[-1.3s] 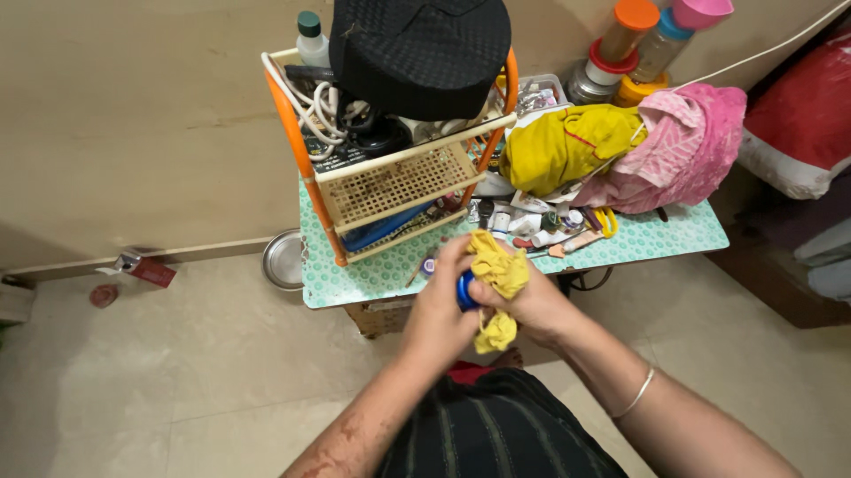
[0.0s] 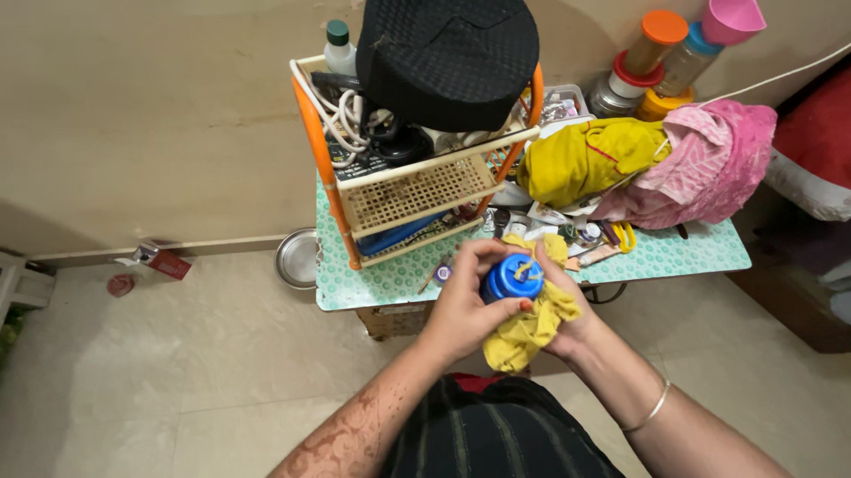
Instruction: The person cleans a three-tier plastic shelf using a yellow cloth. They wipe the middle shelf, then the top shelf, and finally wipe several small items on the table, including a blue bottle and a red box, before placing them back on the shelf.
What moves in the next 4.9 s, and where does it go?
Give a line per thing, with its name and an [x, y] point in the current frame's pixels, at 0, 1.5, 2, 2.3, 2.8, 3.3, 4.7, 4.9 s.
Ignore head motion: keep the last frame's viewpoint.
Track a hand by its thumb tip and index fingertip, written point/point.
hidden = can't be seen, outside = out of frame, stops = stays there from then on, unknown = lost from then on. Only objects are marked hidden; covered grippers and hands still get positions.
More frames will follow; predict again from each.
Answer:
yellow cleaning cloth: [529, 323] [584, 256] [638, 237] [642, 232] [564, 254] [588, 250] [608, 252] [598, 268]
blue bottle: [512, 280] [538, 188] [499, 158] [552, 182] [573, 185] [563, 187] [517, 181] [482, 155]
left hand: [531, 304]/[510, 250] [516, 226]/[523, 181] [496, 186]/[471, 157] [542, 218]/[525, 183] [554, 225]/[550, 185] [546, 227]/[544, 188] [514, 215]/[494, 180] [486, 172]/[461, 159]
right hand: [541, 244]/[498, 255] [590, 240]/[579, 238] [657, 213]/[648, 209] [645, 222]/[652, 208] [553, 256]/[553, 226] [570, 237]/[567, 238] [619, 205]/[609, 209] [607, 221]/[600, 225]

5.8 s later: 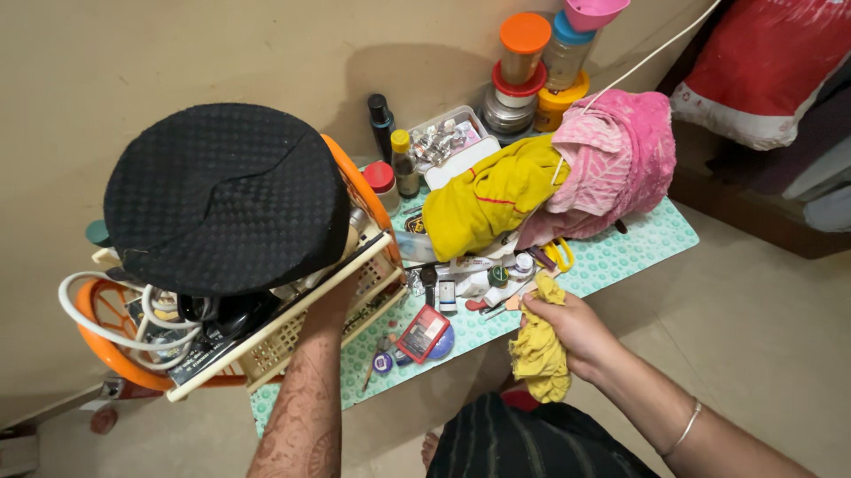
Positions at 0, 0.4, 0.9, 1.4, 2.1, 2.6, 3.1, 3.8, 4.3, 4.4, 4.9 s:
yellow cleaning cloth: [540, 348] [536, 346] [477, 335] [484, 359] [462, 385] [431, 425] [427, 405] [449, 412] [428, 450] [414, 439] [489, 438]
left hand: [355, 238]/[346, 230] [353, 247]/[345, 240] [463, 348]/[448, 329] [474, 372]/[463, 372] [445, 421]/[420, 417] [416, 406]/[405, 418] [406, 409]/[392, 368] [392, 416]/[386, 368] [424, 382]/[423, 380] [426, 379]/[432, 378] [461, 356]/[449, 351]
right hand: [528, 298]/[524, 303] [523, 298]/[520, 302] [497, 303]/[471, 293] [510, 320]/[476, 321] [497, 356]/[498, 354] [473, 356]/[475, 362] [458, 394]/[438, 399] [532, 345]/[506, 332] [463, 415]/[467, 339] [446, 440]/[436, 370] [537, 397]/[493, 377]

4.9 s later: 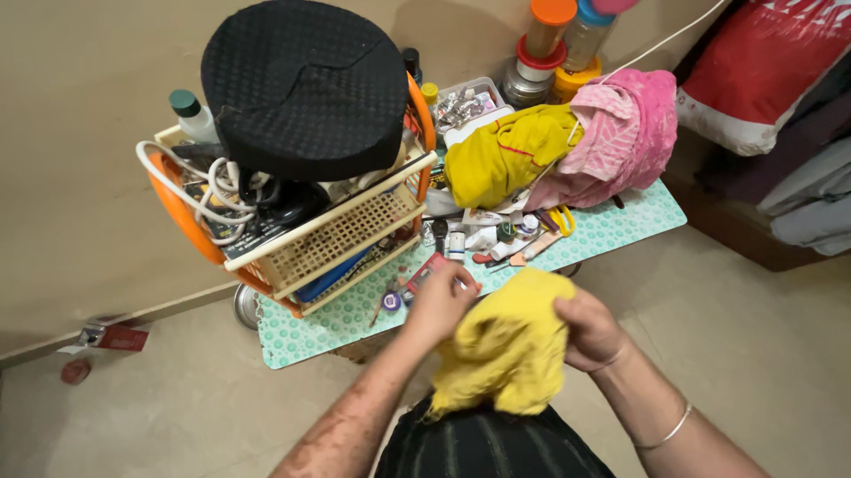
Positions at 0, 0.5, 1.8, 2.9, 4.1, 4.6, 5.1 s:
yellow cleaning cloth: [508, 340] [580, 277] [474, 239] [422, 287] [430, 374] [432, 350] [395, 291]
flat red box: [425, 274] [450, 264] [463, 297] [434, 358] [402, 328] stops
left hand: [476, 285]/[464, 282] [445, 272]/[440, 256] [451, 266]/[482, 277] [422, 333]/[445, 321] [399, 317]/[418, 319] [408, 313]/[421, 339] [402, 311]/[428, 332]
right hand: [557, 301]/[513, 291] [635, 250]/[595, 239] [473, 270]/[482, 220] [431, 278]/[432, 289] [454, 294]/[435, 301] [401, 283]/[415, 293] [400, 291]/[416, 295]

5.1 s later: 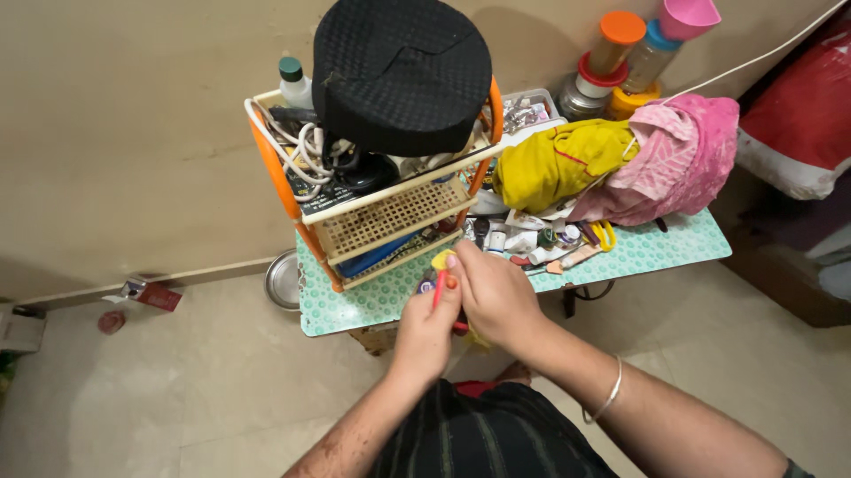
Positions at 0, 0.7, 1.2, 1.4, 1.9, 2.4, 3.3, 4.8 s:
yellow cleaning cloth: [445, 262] [490, 316] [467, 302] [458, 278] [453, 339] [526, 315] [536, 285] [539, 291]
flat red box: [444, 297] [459, 292] [448, 262] [438, 267] [416, 278] [437, 197] stops
left hand: [451, 280]/[470, 305] [440, 285]/[424, 260] [425, 258]/[451, 232] [428, 270]/[476, 258] [392, 268]/[419, 260] [428, 200]/[424, 188] [424, 188]/[407, 184] [418, 177]/[405, 158]
right hand: [451, 261]/[464, 268] [499, 278]/[479, 261] [442, 379]/[443, 311] [434, 352]/[453, 266] [464, 361]/[447, 337] [555, 276]/[537, 276] [547, 261]/[534, 269] [545, 264]/[534, 270]

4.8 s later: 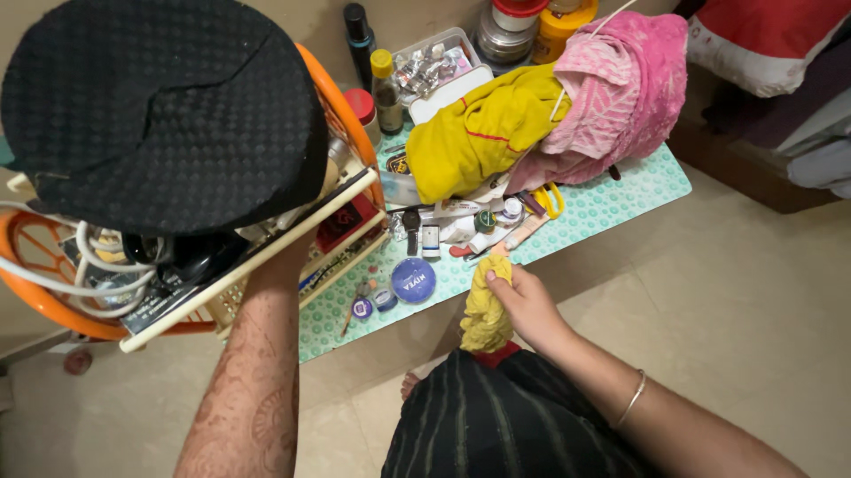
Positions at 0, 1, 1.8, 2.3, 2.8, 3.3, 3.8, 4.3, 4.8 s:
yellow cleaning cloth: [487, 308] [480, 294] [475, 289] [480, 279] [425, 303] [439, 350] [415, 397] [441, 326] [424, 372]
round blue Nivea tin: [414, 280] [414, 280] [417, 284] [431, 253] [398, 221] [382, 256] [379, 287] [395, 313] [394, 335]
left hand: [322, 193]/[302, 171] [309, 262]/[307, 257] [407, 319]/[390, 283] [443, 285]/[411, 246] [378, 259]/[395, 220] [360, 289]/[394, 263] [353, 330]/[389, 298] [420, 372]/[377, 326] [414, 397]/[384, 363]
right hand: [489, 276]/[479, 282] [493, 248]/[476, 261] [507, 246]/[494, 239] [505, 233]/[492, 223] [411, 302]/[407, 271] [415, 326]/[408, 313] [410, 380]/[414, 362] [470, 285]/[452, 283] [443, 361]/[420, 347]

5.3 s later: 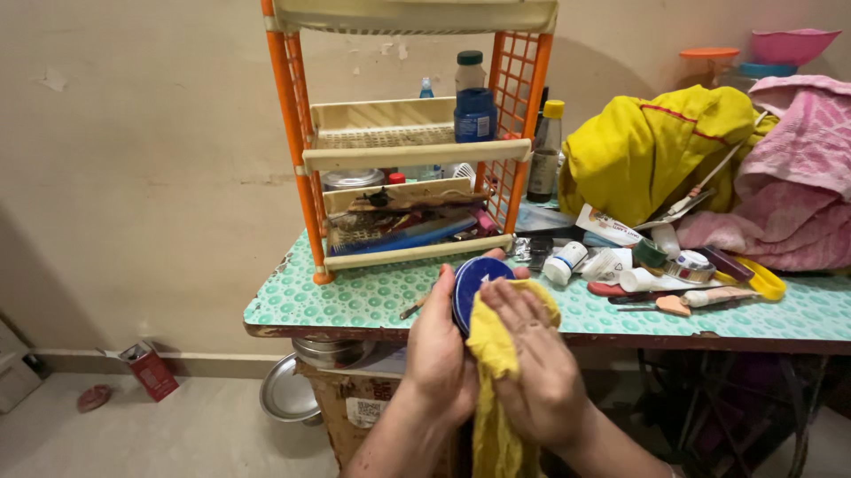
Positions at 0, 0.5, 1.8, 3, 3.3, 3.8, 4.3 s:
yellow cleaning cloth: [497, 365] [473, 373] [497, 383] [473, 413] [532, 394] [493, 409] [528, 416]
round blue Nivea tin: [480, 293] [454, 301] [481, 297] [503, 273] [509, 291] [505, 298] [518, 296]
left hand: [441, 270]/[498, 250] [420, 272]/[474, 259] [457, 289]/[439, 255] [504, 271]/[488, 281] [523, 278]/[498, 280] [519, 295]/[497, 305] [529, 299]/[513, 303]
right hand: [496, 351]/[489, 301] [492, 333]/[485, 287] [523, 292]/[496, 270] [549, 237]/[534, 257] [530, 243]/[525, 263] [537, 237]/[527, 252] [568, 231]/[547, 250]

